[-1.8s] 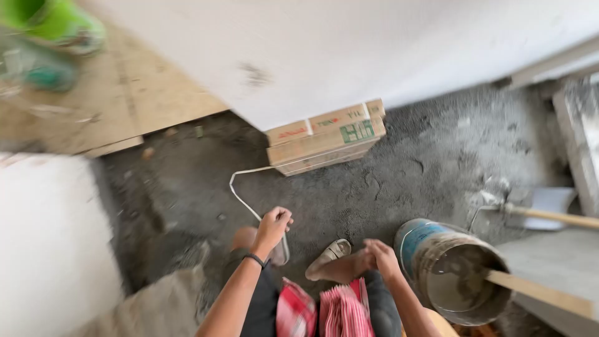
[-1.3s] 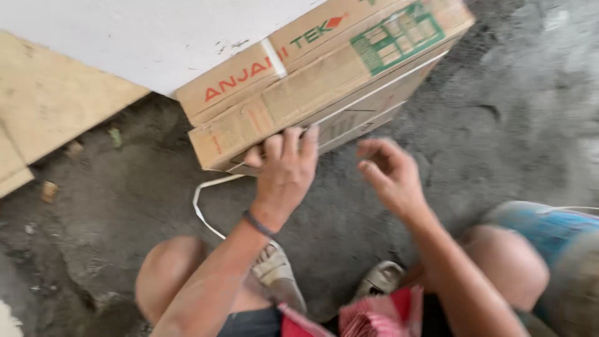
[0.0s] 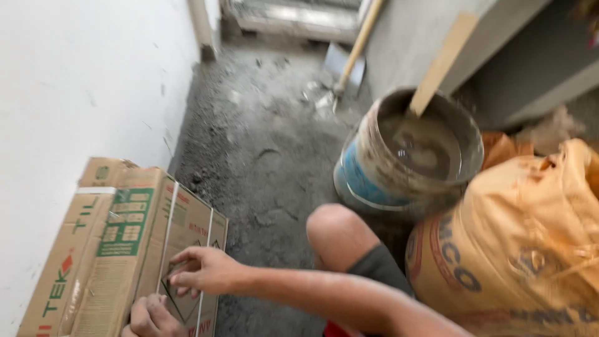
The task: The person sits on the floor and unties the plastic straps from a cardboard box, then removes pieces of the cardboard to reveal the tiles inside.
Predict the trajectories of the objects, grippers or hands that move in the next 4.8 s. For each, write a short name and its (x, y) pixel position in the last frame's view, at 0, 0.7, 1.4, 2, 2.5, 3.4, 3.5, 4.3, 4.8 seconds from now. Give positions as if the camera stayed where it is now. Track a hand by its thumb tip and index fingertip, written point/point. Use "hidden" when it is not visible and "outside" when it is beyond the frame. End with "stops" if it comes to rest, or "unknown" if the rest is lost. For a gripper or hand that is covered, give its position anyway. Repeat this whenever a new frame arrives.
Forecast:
cardboard tile box with green label: (150, 257) (150, 257) (150, 257) (150, 257) (150, 257) (140, 300) (139, 304) (125, 311) (125, 311)
white plastic strap: (166, 243) (157, 278) (150, 301) (153, 296) (151, 301) (159, 296) (160, 295) (164, 291) (165, 288)
left hand: (161, 293)/(161, 295) (142, 329)/(143, 331) outside outside/(142, 333) outside (165, 334)/(148, 331) (162, 336)/(150, 334) (150, 323)/(150, 329) (159, 319)/(155, 332)
right hand: (176, 279)/(175, 264) (188, 285)/(183, 281) (169, 283)/(166, 280) (169, 288)/(163, 286) (179, 303)/(170, 297) (173, 292)/(167, 281) (172, 295)/(165, 285) (169, 308)/(172, 312) (170, 300)/(173, 304)

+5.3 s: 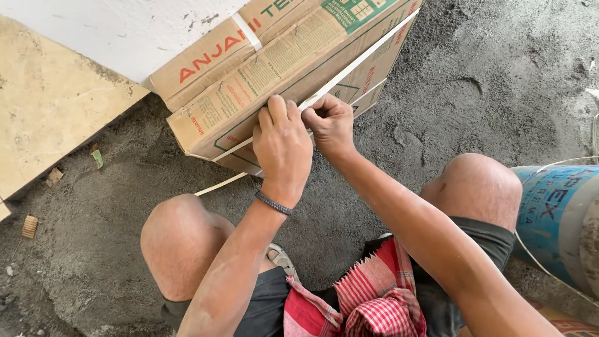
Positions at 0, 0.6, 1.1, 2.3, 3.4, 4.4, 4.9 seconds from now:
white plastic strap: (314, 98) (292, 111) (252, 108) (244, 120) (340, 96) (375, 84) (384, 88)
white plastic strap: (367, 93) (367, 93) (367, 93) (367, 93) (324, 118) (326, 113) (324, 111)
left hand: (295, 108)/(288, 112) (291, 106)/(283, 109) (291, 103)/(281, 109) (285, 113)/(282, 118) (315, 150)/(300, 127) (317, 124)/(315, 124) (314, 122)/(311, 123)
right hand: (304, 109)/(306, 113) (300, 109)/(299, 104) (298, 104)/(301, 106) (341, 99)/(345, 106) (322, 115)/(323, 117) (315, 119)/(310, 114) (315, 118)/(308, 117)

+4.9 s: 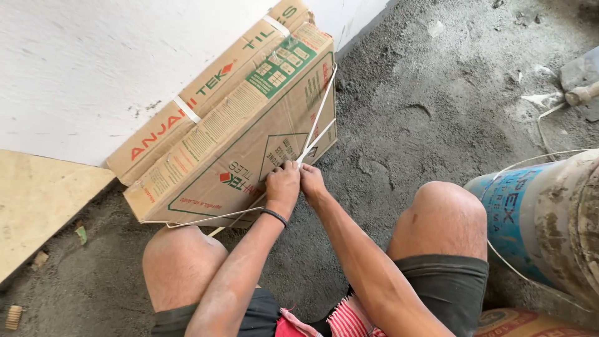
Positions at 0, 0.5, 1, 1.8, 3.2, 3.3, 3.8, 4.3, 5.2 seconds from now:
cardboard tile box with green label: (239, 136) (239, 136) (239, 136) (239, 136) (239, 136) (239, 136) (239, 136) (239, 136) (234, 166)
white plastic strap: (307, 145) (322, 163) (327, 147) (327, 147) (327, 147) (327, 147) (327, 147) (129, 277) outside
white plastic strap: (301, 157) (296, 162) (281, 166) (290, 162) (328, 146) (322, 151) (229, 235) (189, 263) outside
left hand: (294, 169)/(291, 170) (283, 179)/(282, 178) (282, 187)/(271, 175) (284, 171)/(274, 172) (286, 184)/(278, 179) (290, 182)/(281, 182) (255, 237)/(258, 244) (176, 242)/(195, 231) outside
right hand: (295, 165)/(289, 165) (292, 163)/(289, 167) (283, 166)/(282, 161) (282, 171)/(282, 172) (319, 152)/(318, 154) (320, 159)/(318, 155) (334, 135)/(335, 130) (307, 139)/(301, 137) (203, 182)/(198, 154)

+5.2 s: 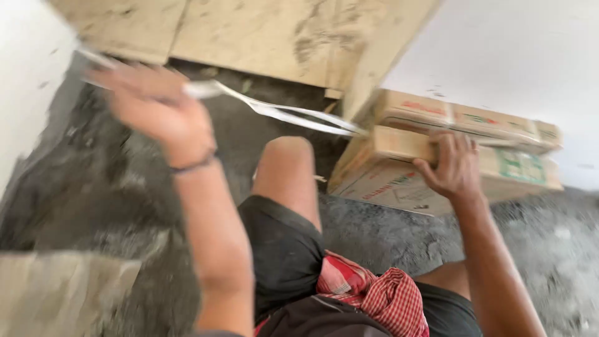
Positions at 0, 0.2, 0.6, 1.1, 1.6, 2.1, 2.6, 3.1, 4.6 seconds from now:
cardboard tile box with green label: (435, 170) (423, 170) (411, 165) (446, 167) (451, 169) (453, 168) (442, 166) (450, 164) (441, 165)
white plastic strap: (281, 107) (224, 97) (148, 101) (92, 104) (92, 104) hidden hidden hidden hidden
white plastic strap: (285, 118) (219, 115) (173, 177) (138, 226) (172, 141) hidden hidden hidden hidden
left hand: (99, 82)/(137, 94) outside (1, 211)/(11, 218) (117, 187)/(100, 193) (391, 121)/(386, 119) (403, 132)/(405, 125) (403, 135)/(403, 129) stops
right hand: (414, 157)/(434, 141) (422, 159)/(440, 146) (431, 154)/(436, 142) (412, 152)/(435, 142) (418, 147)/(433, 135) (452, 167)/(458, 160) (532, 162)/(535, 169) (553, 160)/(549, 155) (537, 156)/(533, 162)

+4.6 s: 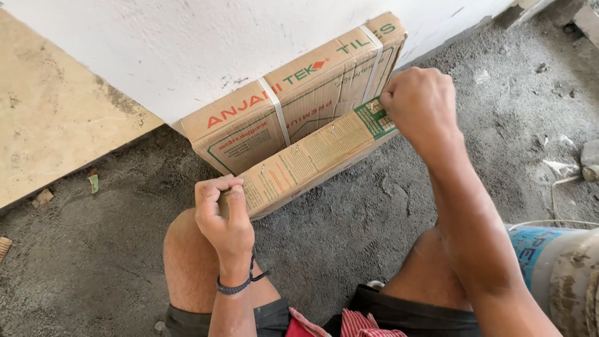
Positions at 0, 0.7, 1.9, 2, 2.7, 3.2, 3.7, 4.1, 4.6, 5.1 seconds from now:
cardboard tile box with green label: (314, 161) (307, 156) (322, 154) (323, 151) (328, 157) (327, 160) (326, 165) (322, 167) (323, 167) (323, 174)
left hand: (235, 188)/(238, 184) (230, 185)/(234, 183) (368, 103)/(360, 108) (370, 104)/(359, 112) (374, 113)/(370, 123) (374, 114)/(363, 125) (370, 118)/(356, 127) (368, 120)/(352, 126) (373, 117)/(372, 121) (373, 119)/(373, 121)
right hand: (387, 92)/(388, 99) (389, 95)/(379, 91) (393, 100)/(393, 97) (392, 101)/(391, 97) (382, 102)/(390, 102) (385, 104)/(381, 98) (373, 111)/(376, 106) (390, 107)/(392, 109) (381, 113)/(388, 105) (384, 116)/(390, 119)

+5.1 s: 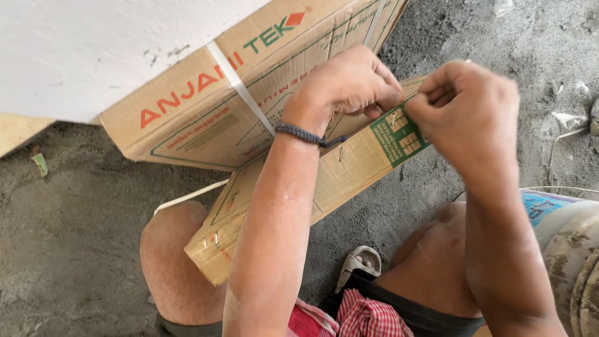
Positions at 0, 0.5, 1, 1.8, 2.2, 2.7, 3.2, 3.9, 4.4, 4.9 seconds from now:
cardboard tile box with green label: (329, 176) (333, 178) (335, 178) (337, 180) (341, 180) (337, 175) (337, 172) (356, 168) (415, 160) (424, 152)
small cardboard flap piece: hidden hidden hidden hidden hidden (473, 101) (467, 90) (461, 78) (460, 94) (450, 89)
left hand: (402, 99)/(401, 98) (404, 97)/(402, 97) (402, 98)/(401, 100) (408, 102)/(405, 104) (411, 103)/(405, 105) (422, 95)/(396, 108) (415, 101)/(397, 108) (428, 134)/(414, 78) (419, 150)/(467, 71) (415, 158)/(441, 76)
right hand: (420, 95)/(429, 99) (413, 106)/(420, 93) (407, 97)/(423, 108) (409, 111)/(446, 97) (427, 101)/(440, 108) (488, 83)/(473, 109) (468, 84)/(468, 97) (484, 69)/(477, 72) (475, 103)/(464, 103) (473, 64)/(476, 61)

